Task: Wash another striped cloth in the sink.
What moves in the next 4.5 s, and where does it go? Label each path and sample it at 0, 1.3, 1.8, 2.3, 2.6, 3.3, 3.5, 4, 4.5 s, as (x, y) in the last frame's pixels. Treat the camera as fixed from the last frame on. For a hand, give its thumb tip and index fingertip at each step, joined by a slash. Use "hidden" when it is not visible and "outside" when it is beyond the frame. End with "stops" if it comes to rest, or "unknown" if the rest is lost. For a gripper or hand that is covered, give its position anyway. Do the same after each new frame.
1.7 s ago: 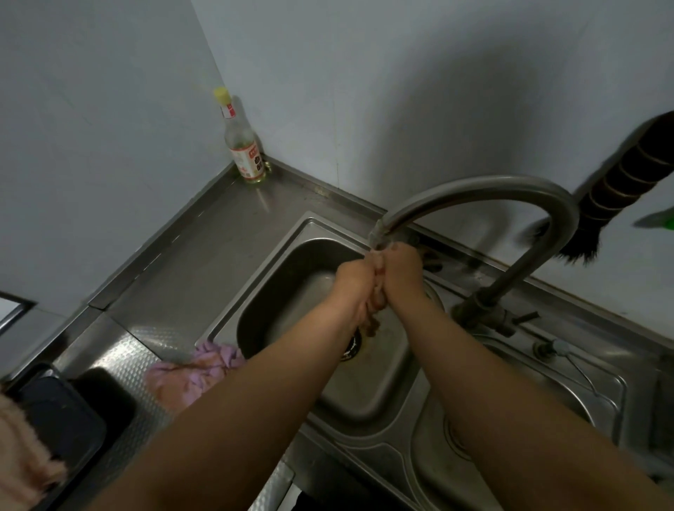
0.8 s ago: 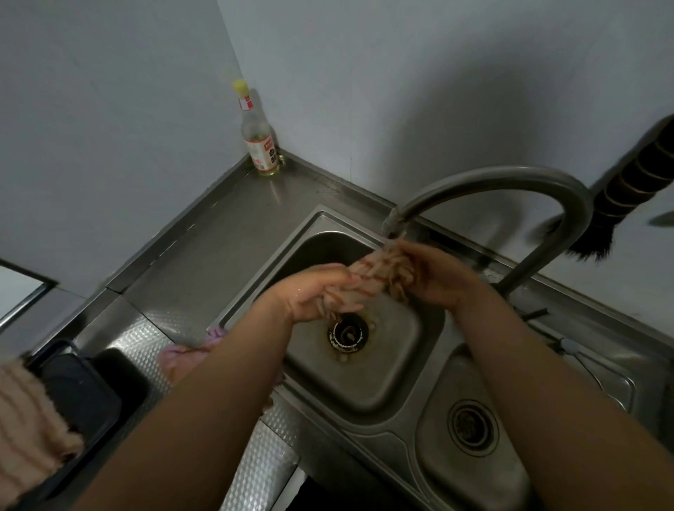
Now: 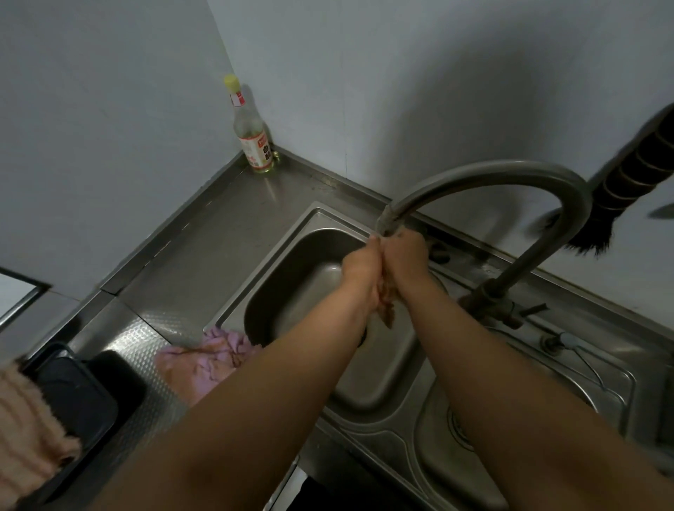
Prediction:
orange striped cloth: (383, 297) (358, 267) (384, 304) (375, 293) (369, 273) (356, 269) (375, 302) (368, 261) (358, 283)
left hand: (373, 234)/(390, 249) (340, 266)/(354, 238) (367, 242)/(389, 258) (367, 248)/(389, 260) (360, 251)/(357, 267) (324, 240)/(321, 240) (385, 263)/(388, 267) (349, 259)/(377, 280) (353, 250)/(374, 257)
right hand: (376, 233)/(370, 248) (391, 261)/(376, 259) (374, 232)/(368, 254) (373, 235)/(368, 259) (390, 237)/(381, 247) (386, 239)/(385, 251) (379, 235)/(366, 249) (382, 206)/(387, 214) (354, 253)/(344, 251)

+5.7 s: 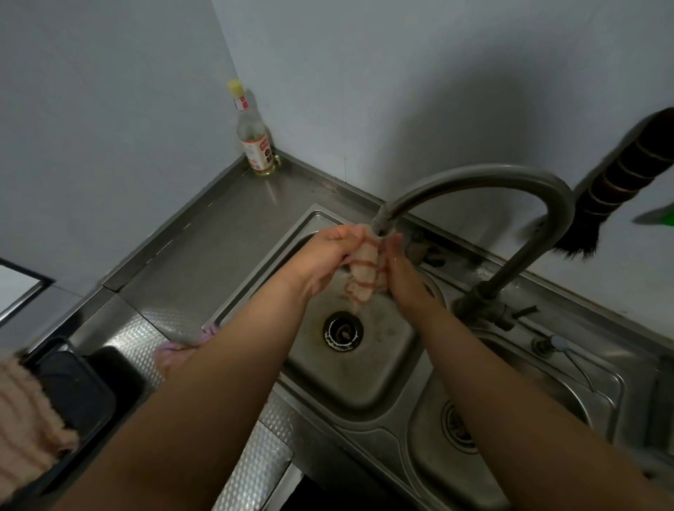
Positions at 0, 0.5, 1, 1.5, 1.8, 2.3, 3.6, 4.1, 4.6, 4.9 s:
orange striped cloth: (365, 269) (356, 268) (368, 267) (370, 283) (364, 256) (370, 271) (373, 265) (369, 272) (375, 262) (363, 258)
left hand: (363, 232)/(374, 242) (339, 246)/(332, 251) (356, 242)/(376, 251) (366, 253)/(377, 279) (339, 247)/(359, 259) (369, 266)/(376, 276) (376, 267)/(373, 275) (369, 246)/(382, 266) (365, 245)/(372, 272) (351, 257)/(364, 253)
right hand: (388, 231)/(348, 248) (368, 282)/(363, 278) (359, 243)/(360, 247) (371, 224)/(361, 232) (381, 222)/(364, 230) (368, 225)/(364, 235) (391, 264)/(382, 247) (368, 224)/(360, 247) (387, 221)/(373, 236) (384, 233)/(368, 236)

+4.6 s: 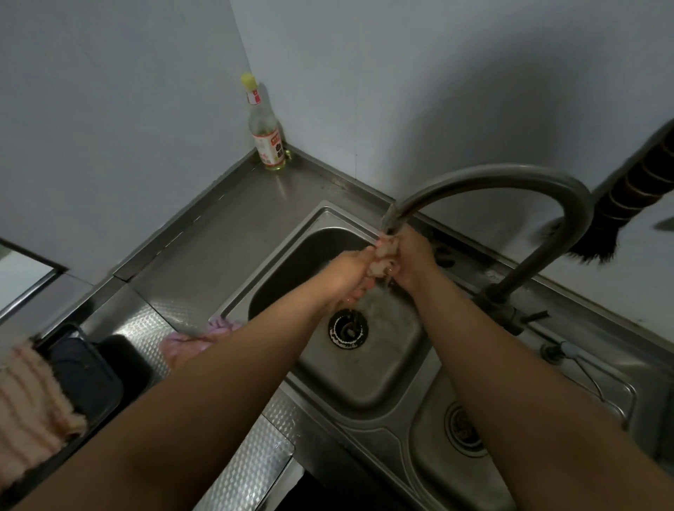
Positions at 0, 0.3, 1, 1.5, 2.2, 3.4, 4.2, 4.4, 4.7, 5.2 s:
orange striped cloth: (382, 260) (371, 256) (397, 273) (403, 303) (374, 307) (367, 297) (356, 300) (370, 353) (360, 344) (344, 329)
left hand: (373, 243)/(379, 271) (359, 255)/(372, 251) (393, 257)/(392, 289) (404, 320)/(418, 307) (366, 292)/(392, 326) (362, 305)/(365, 257) (364, 331)/(357, 334) (384, 358)/(370, 368) (369, 320)/(366, 315) (366, 302)/(369, 285)
right hand: (397, 219)/(382, 234) (393, 232)/(376, 234) (405, 222)/(393, 249) (513, 321)/(551, 312) (407, 262)/(399, 271) (370, 300)/(380, 314) (371, 328)/(350, 263) (361, 329)/(335, 294) (370, 304)/(369, 292) (372, 325)/(377, 334)

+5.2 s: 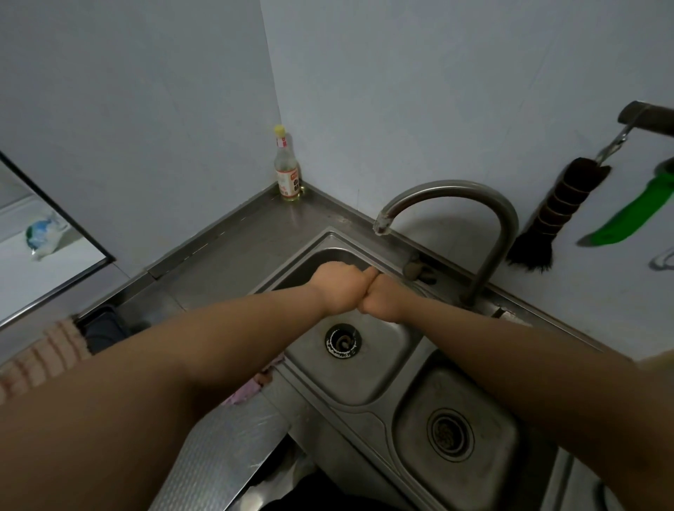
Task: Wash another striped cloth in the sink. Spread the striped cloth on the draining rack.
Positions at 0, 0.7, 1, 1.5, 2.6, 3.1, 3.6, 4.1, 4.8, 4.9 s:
orange striped cloth: (345, 295) (333, 283) (304, 281) (173, 312) (20, 361) outside (41, 406) (59, 397) (52, 397) (52, 397)
left hand: (360, 283)/(363, 272) (336, 304)/(328, 287) (272, 282)/(276, 271) (104, 277)/(102, 291) outside outside outside outside outside outside
right hand: (364, 302)/(367, 305) (341, 276)/(334, 273) (286, 254)/(270, 247) (122, 285)/(120, 261) outside outside (10, 381)/(0, 373) (105, 387)/(92, 380) (84, 399)/(86, 394) (84, 399)/(87, 396)

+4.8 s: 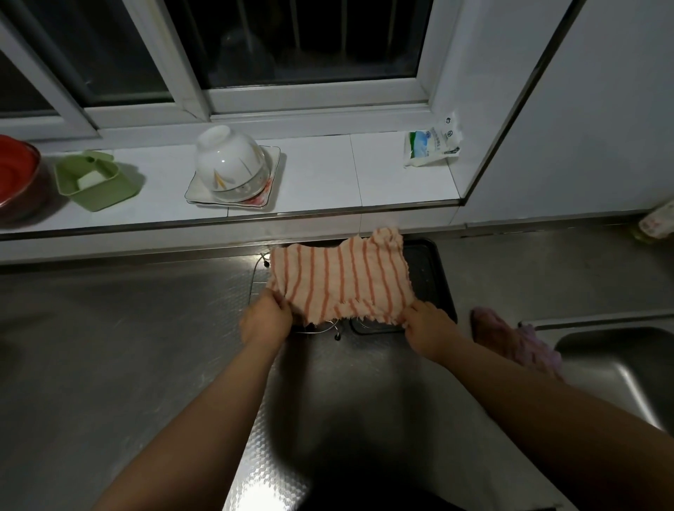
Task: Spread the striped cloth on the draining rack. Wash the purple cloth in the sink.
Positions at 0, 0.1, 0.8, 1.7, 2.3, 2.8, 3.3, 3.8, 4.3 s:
orange striped cloth: (348, 282) (348, 282) (361, 290) (340, 284) (350, 271) stops
purple cloth with brown stain: (503, 337) (503, 337) (503, 337) (525, 360) (543, 377) outside outside outside outside
left hand: (280, 298)/(274, 301) (282, 298)/(276, 302) (355, 289)/(362, 260) (419, 306)/(413, 291) (553, 365)/(528, 321) outside outside outside outside
right hand: (408, 323)/(401, 316) (407, 323)/(400, 317) (392, 234)/(390, 236) (494, 327)/(502, 321) (624, 355)/(619, 353) outside outside outside outside

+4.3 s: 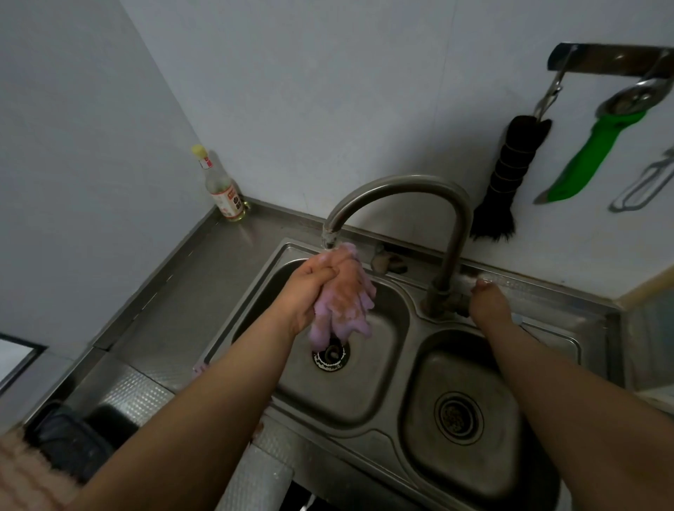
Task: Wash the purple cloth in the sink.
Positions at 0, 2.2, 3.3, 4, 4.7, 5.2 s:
purple cloth with brown stain: (341, 295) (326, 306) (334, 304) (332, 279) (336, 312) (322, 307)
faucet lever handle: (479, 284) (459, 284) stops
left hand: (335, 272)/(349, 258) (323, 257)/(329, 264) (330, 261)/(339, 268) (325, 264)/(321, 276) (317, 257)/(329, 265) (317, 267)/(334, 285)
right hand: (480, 294)/(476, 291) (327, 256)/(328, 271) (337, 248)/(336, 260) (338, 282)/(339, 295) (323, 253)/(322, 274) (317, 254)/(326, 275)

